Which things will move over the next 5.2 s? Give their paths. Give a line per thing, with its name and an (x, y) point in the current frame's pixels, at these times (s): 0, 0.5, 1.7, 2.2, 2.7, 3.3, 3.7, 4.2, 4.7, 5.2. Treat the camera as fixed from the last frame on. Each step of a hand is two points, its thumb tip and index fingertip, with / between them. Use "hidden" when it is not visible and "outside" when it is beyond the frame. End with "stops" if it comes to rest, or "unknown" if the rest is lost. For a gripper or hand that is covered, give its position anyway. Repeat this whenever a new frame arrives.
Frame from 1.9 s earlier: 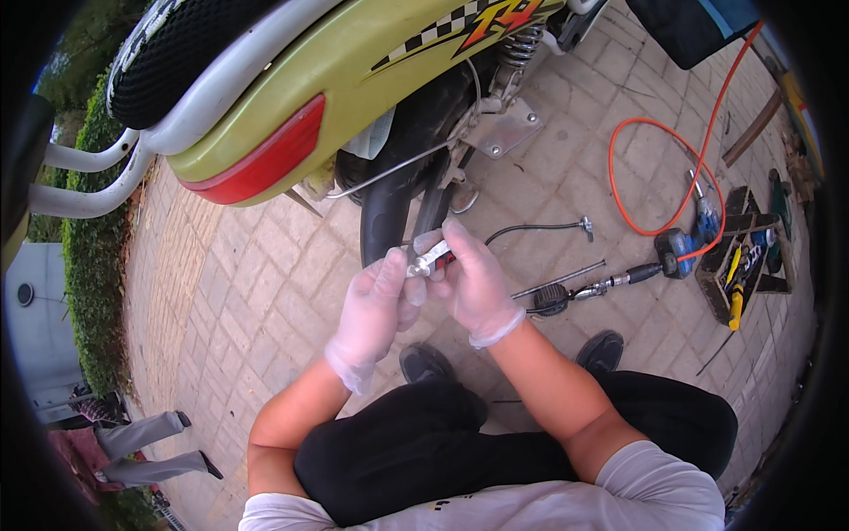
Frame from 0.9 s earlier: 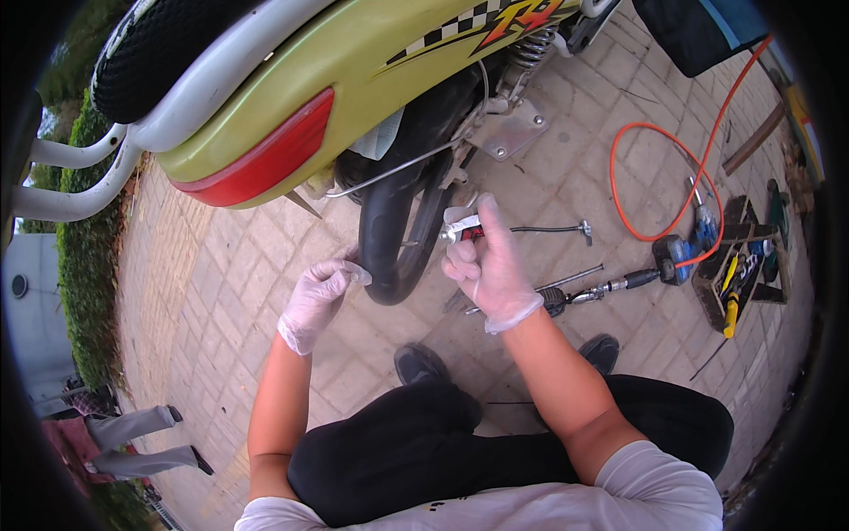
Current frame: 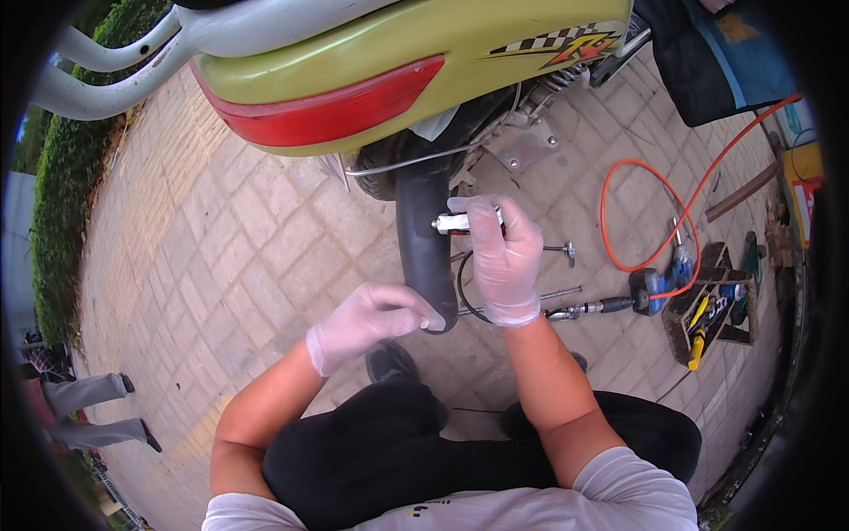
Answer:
small glue tube: (460, 223) (457, 209) (437, 275) (437, 283) (438, 274) (444, 272) (445, 274) (448, 288) (514, 225) (650, 318)
small white glue cap: (424, 323) (425, 322) (376, 279) (403, 285) (410, 285) (413, 279) (414, 279) (452, 254) (488, 230) (644, 309)
left hand: (417, 321)/(425, 321) (415, 321)/(430, 319) (357, 268)/(373, 287) (386, 265)/(400, 294) (410, 294)/(404, 278) (408, 290)/(402, 276) (413, 290)/(409, 269) (401, 296)/(409, 292) (430, 355)/(436, 360) (415, 345)/(415, 349)
right hand: (472, 204)/(458, 208) (450, 192)/(454, 199) (456, 261)/(428, 256) (442, 286)/(427, 269) (454, 249)/(425, 267) (457, 262)/(436, 255) (457, 269)/(435, 250) (440, 295)/(425, 266) (526, 224)/(502, 213) (652, 317)/(646, 312)

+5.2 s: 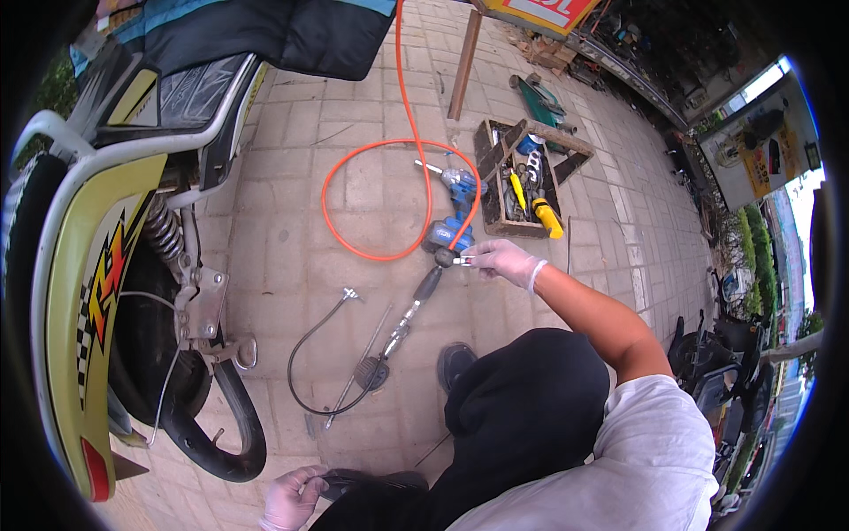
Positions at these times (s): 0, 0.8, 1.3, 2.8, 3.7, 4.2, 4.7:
black rubber inner tube: (210, 455) (200, 448) (199, 461) (207, 470) (211, 462) (207, 467) (204, 472)
left hand: (312, 479)/(318, 480) (254, 481)/(210, 449) (260, 456)/(243, 429) (251, 453)/(248, 442) (259, 448)/(247, 436) (255, 457)/(250, 438) (249, 461)/(245, 435)
right hand: (469, 259)/(462, 259) (328, 287)/(328, 318) (285, 389)/(251, 369) (240, 489)/(165, 443) (238, 496)/(159, 448) (232, 491)/(155, 431) (244, 498)/(165, 440)

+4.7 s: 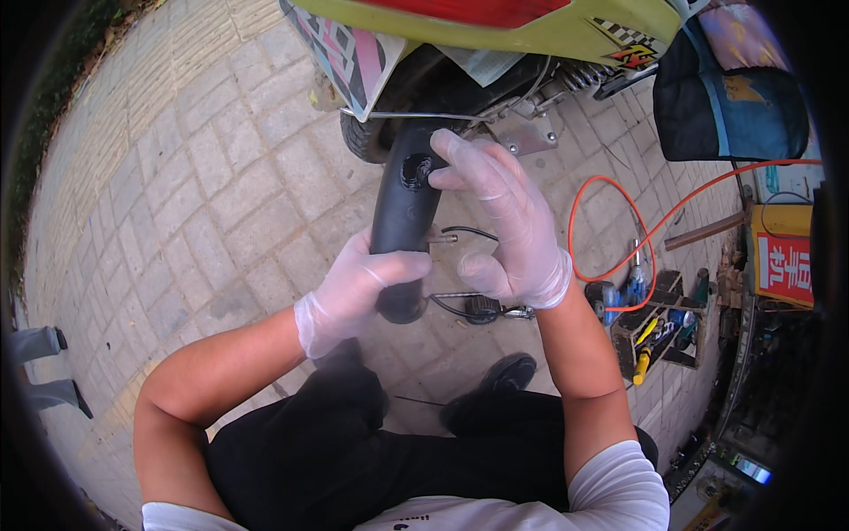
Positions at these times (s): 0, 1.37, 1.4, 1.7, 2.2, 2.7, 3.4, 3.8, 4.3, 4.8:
left hand: (427, 259)/(434, 235) (444, 257)/(419, 240) (443, 257)/(418, 240) (443, 263)/(423, 240) (423, 264)/(436, 244) (438, 259)/(433, 236) (449, 265)/(422, 239) (433, 260)/(422, 241) (435, 258)/(423, 242) (441, 259)/(420, 240)
right hand: (445, 294)/(439, 140) (443, 270)/(435, 133) (444, 271)/(437, 129) (443, 261)/(431, 125) (440, 274)/(433, 131) (431, 272)/(422, 149) (430, 259)/(401, 155) (447, 249)/(441, 128) (439, 269)/(423, 158) (428, 269)/(413, 137)

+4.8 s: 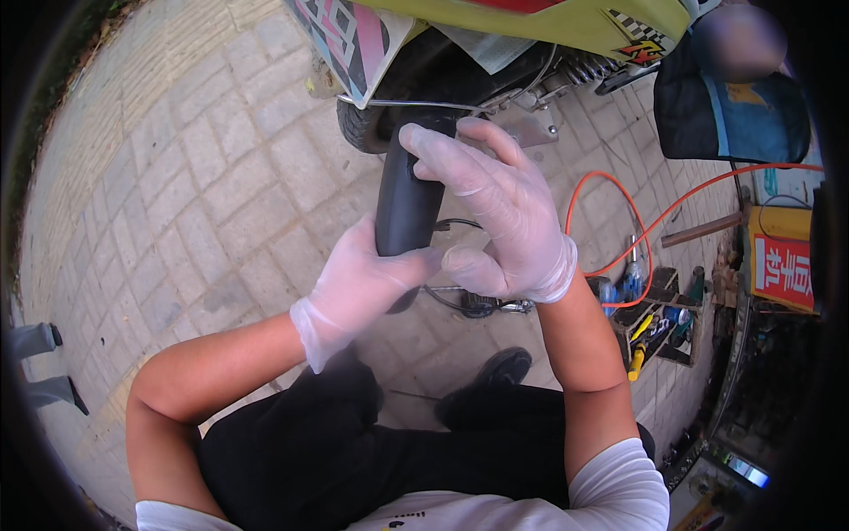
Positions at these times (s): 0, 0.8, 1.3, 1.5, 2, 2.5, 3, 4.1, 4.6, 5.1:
black rubber inner tube: (407, 208) (404, 206) (405, 210) (405, 206) (397, 205) (394, 204) (392, 200) (368, 193) (568, 251) (568, 251)
left hand: (440, 253)/(418, 233) (438, 252)/(413, 238) (438, 252)/(413, 238) (435, 254)/(416, 239) (428, 246)/(421, 235) (421, 250)/(421, 240) (416, 246)/(420, 225) (389, 227)/(363, 183) (591, 276)/(643, 223) (601, 219)/(595, 232)
right hand: (427, 264)/(415, 127) (439, 258)/(443, 136) (422, 252)/(409, 131) (433, 264)/(417, 124) (427, 262)/(423, 152) (457, 268)/(448, 116) (460, 228)/(474, 121) (550, 168)/(474, 157) (645, 223)/(583, 216) (635, 268)/(607, 236)

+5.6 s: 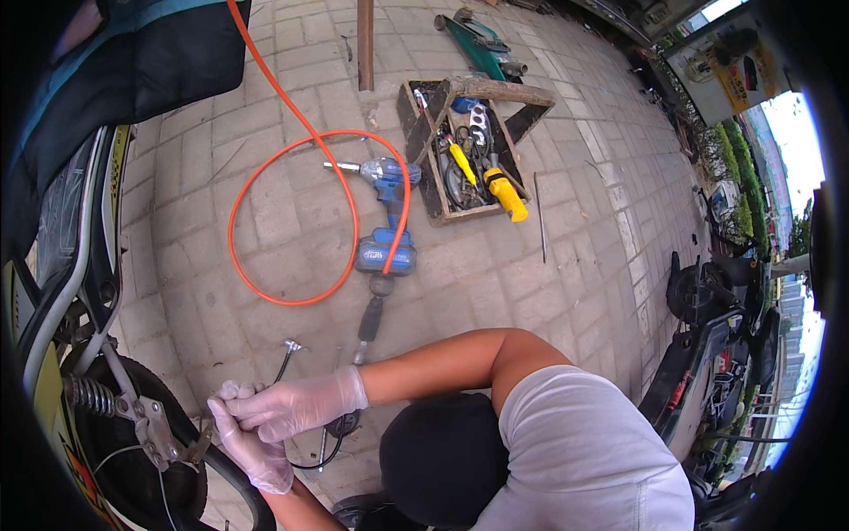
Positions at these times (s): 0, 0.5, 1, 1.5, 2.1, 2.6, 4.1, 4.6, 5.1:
wooden toolbox: (464, 150) (464, 150) (472, 162) (476, 172) stops
foil sheet of round tire patches: (479, 126) (479, 126) (479, 126) (479, 126) (479, 126) (479, 126) (479, 126) (479, 126) (497, 157)
dark metal scissors: (463, 141) (463, 141) (463, 141) (473, 164) (543, 206) hidden hidden hidden hidden
gray metal hand tool: (452, 186) (452, 186) (452, 186) (452, 186) (452, 186) (452, 186) (448, 208) stops
left hand: (207, 404)/(232, 382) (305, 377)/(322, 361) (333, 365)/(345, 354) (337, 371)/(348, 361) (332, 364)/(343, 355) (322, 376)/(333, 366) stops
right hand: (256, 430)/(222, 416) (420, 247)/(430, 257) (441, 234)/(453, 228) (476, 156)/(479, 154) (542, 208)/(547, 215) (501, 164)/(502, 166) (431, 153)/(439, 157) (495, 152)/(501, 157) (491, 172)/(492, 177)

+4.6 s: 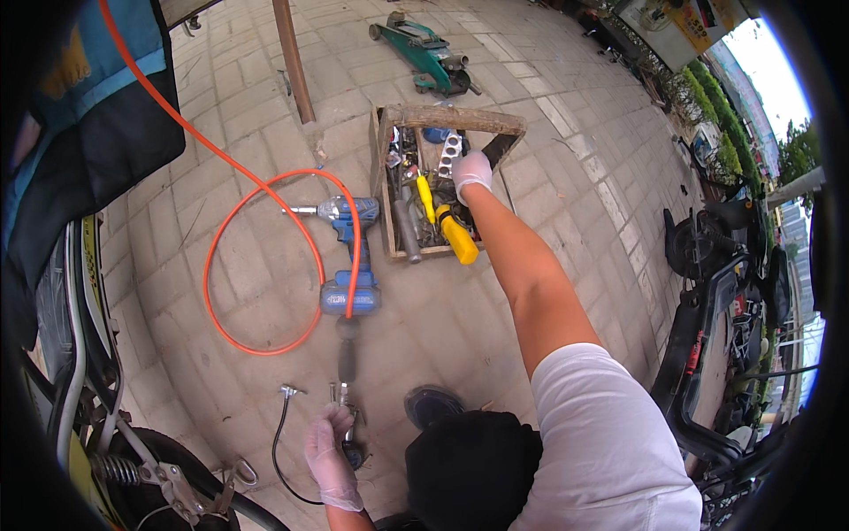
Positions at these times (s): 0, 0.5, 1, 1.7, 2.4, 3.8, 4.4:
foil sheet of round tire patches: (450, 154) (441, 167) (275, 451) (288, 464) (298, 461) (307, 451) (359, 326)
single round tire patch: hidden hidden hidden hidden hidden (313, 434) (264, 442)
left hand: (319, 419)/(330, 407) (318, 421)/(325, 407) (321, 428)/(303, 411) (320, 451)/(305, 436) (324, 436)/(315, 425) (311, 433)/(312, 429) (254, 443)/(254, 436)
right hand: (451, 155)/(460, 158) (448, 179)/(449, 184) (339, 431)/(315, 417) (335, 412)/(318, 414) (329, 427)/(306, 413) (321, 436)/(321, 429) (376, 304)/(365, 286)

